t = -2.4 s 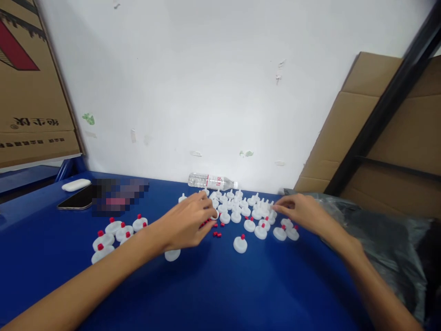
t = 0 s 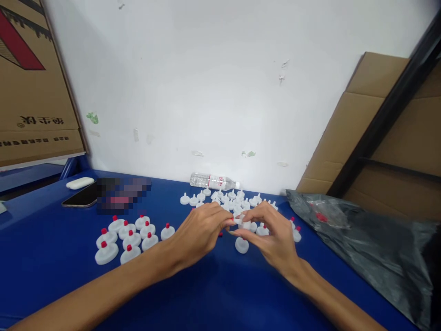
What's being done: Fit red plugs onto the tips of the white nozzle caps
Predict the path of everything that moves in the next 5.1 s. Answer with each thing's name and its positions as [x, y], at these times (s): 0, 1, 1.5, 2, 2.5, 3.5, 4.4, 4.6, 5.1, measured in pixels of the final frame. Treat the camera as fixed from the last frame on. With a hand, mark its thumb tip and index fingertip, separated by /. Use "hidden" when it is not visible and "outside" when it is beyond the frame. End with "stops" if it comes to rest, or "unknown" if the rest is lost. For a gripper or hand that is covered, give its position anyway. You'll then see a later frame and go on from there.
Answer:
white nozzle cap: [240, 222] [278, 209] [275, 212] hidden hidden hidden hidden hidden hidden
white nozzle cap: hidden hidden hidden [277, 221] [257, 203] [242, 224] [269, 203] [270, 209] hidden
small red plug: [232, 222] [279, 202] hidden hidden hidden hidden hidden hidden hidden
small red plug: hidden hidden hidden hidden hidden [232, 222] [268, 195] [268, 203] hidden
left hand: [230, 220]/[230, 228] [186, 197]/[186, 189] [186, 203]/[183, 201] [210, 202]/[210, 202] [222, 233]/[219, 234] [233, 225]/[232, 225] [189, 188]/[189, 188] [188, 198]/[189, 188] [185, 203]/[188, 201]
right hand: [237, 229]/[244, 222] [279, 203]/[280, 204] [279, 216]/[280, 217] [272, 207]/[272, 210] [257, 204]/[259, 202] [237, 237]/[238, 217] [272, 196]/[272, 195] [272, 203]/[272, 205] [269, 205]/[271, 211]

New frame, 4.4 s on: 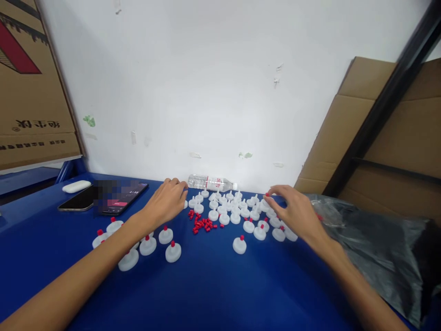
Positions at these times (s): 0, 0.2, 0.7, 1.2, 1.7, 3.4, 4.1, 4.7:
white nozzle cap: [185, 203] [185, 203] [183, 204] [192, 188] [224, 242] [219, 248] stops
white nozzle cap: hidden hidden hidden hidden hidden [245, 224] [236, 222] [230, 220]
left hand: [187, 190]/[187, 190] [187, 200]/[188, 190] [184, 205]/[187, 203] [194, 192]/[198, 183] [226, 253]/[231, 238] unknown
right hand: [269, 197]/[268, 196] [269, 204]/[269, 206] [266, 205]/[268, 211] [267, 201]/[269, 215] [264, 197]/[258, 191] [235, 234]/[239, 225] [239, 231]/[232, 221] [236, 233]/[227, 223]

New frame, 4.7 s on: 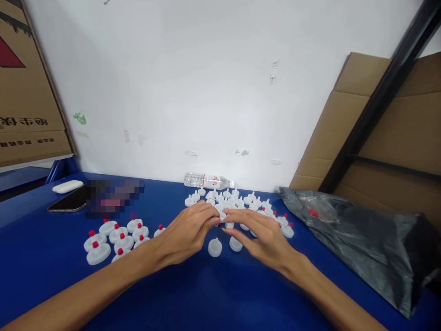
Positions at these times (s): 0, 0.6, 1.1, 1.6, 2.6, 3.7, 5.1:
white nozzle cap: [226, 218] [278, 202] hidden hidden hidden hidden hidden
white nozzle cap: hidden hidden hidden [272, 195] [234, 220] [271, 198] hidden
left hand: [218, 217]/[219, 227] [209, 222]/[206, 225] [206, 228]/[216, 222] [209, 229]/[212, 232] [223, 222]/[229, 219] [214, 223]/[222, 224] [222, 220]/[222, 213]
right hand: [232, 231]/[223, 221] [276, 191]/[276, 201] [270, 203]/[271, 208] [276, 191]/[275, 193] [231, 232]/[231, 213] [268, 194]/[269, 194] [243, 211]/[249, 224]

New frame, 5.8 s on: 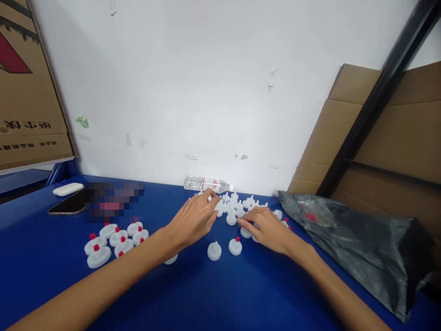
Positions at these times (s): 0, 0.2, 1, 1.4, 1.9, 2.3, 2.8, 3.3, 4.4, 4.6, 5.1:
white nozzle cap: [219, 206] [219, 209] [220, 213] [225, 217] [230, 217] [230, 216] [239, 213] hidden hidden hidden hidden
left hand: [214, 211]/[220, 203] [213, 212]/[221, 206] [220, 221]/[221, 212] [226, 225]/[228, 213] [232, 228]/[235, 211] [231, 224]/[236, 213] [221, 213]/[224, 202] [207, 220]/[207, 222] [223, 218]/[229, 213] [223, 218]/[230, 218] [226, 218]/[221, 227]
right hand: [240, 221]/[243, 230] [242, 228]/[239, 228] [242, 225]/[236, 225] [237, 217]/[237, 213] [237, 218]/[241, 215] [237, 218]/[239, 217] [246, 211]/[241, 211] [238, 223]/[233, 220] [236, 226]/[230, 216] [235, 229]/[231, 215] [240, 230]/[233, 231]

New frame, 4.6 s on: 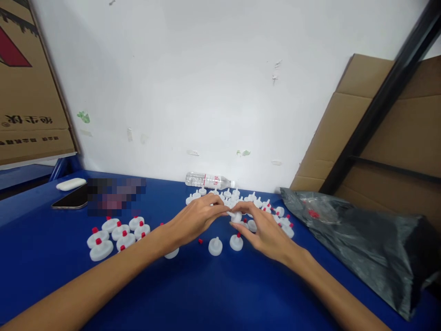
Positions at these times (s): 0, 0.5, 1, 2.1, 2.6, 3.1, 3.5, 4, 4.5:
white nozzle cap: [215, 246] [215, 246] [215, 246] [230, 220] [233, 215] [232, 213] [222, 233] stops
small red plug: hidden [227, 215] [233, 208] hidden hidden hidden [232, 215] stops
small red plug: [201, 241] [201, 241] [197, 244] hidden [224, 214] [226, 206] [226, 216] [226, 227] [226, 227]
left hand: [224, 214]/[231, 214] [227, 213]/[223, 222] [200, 241]/[201, 238] [223, 217]/[226, 218] [225, 210]/[222, 219] [226, 207]/[228, 211] [222, 226]/[217, 229] [211, 214]/[210, 220] [212, 219]/[209, 222]
right hand: [237, 224]/[233, 211] [241, 225]/[235, 227] [236, 220]/[225, 215] [230, 226]/[225, 214] [232, 221]/[227, 206] [234, 219]/[228, 204] [266, 181]/[263, 190] [267, 192]/[265, 201] [267, 193]/[265, 202]

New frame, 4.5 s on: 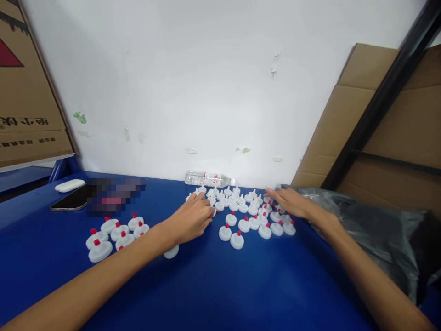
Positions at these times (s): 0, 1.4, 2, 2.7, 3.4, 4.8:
white nozzle cap: hidden [233, 205] [230, 203] [269, 201] hidden hidden
white nozzle cap: hidden hidden hidden hidden [257, 197] [239, 207]
left hand: [212, 218]/[209, 221] [225, 205]/[225, 206] [222, 206]/[221, 210] [206, 222]/[204, 226] [207, 221]/[209, 225] [218, 206]/[221, 204]
right hand: [267, 190]/[266, 199] [241, 213]/[238, 216] [240, 211]/[228, 208] [266, 192]/[268, 200] [259, 193]/[258, 200] [236, 213]/[229, 202]

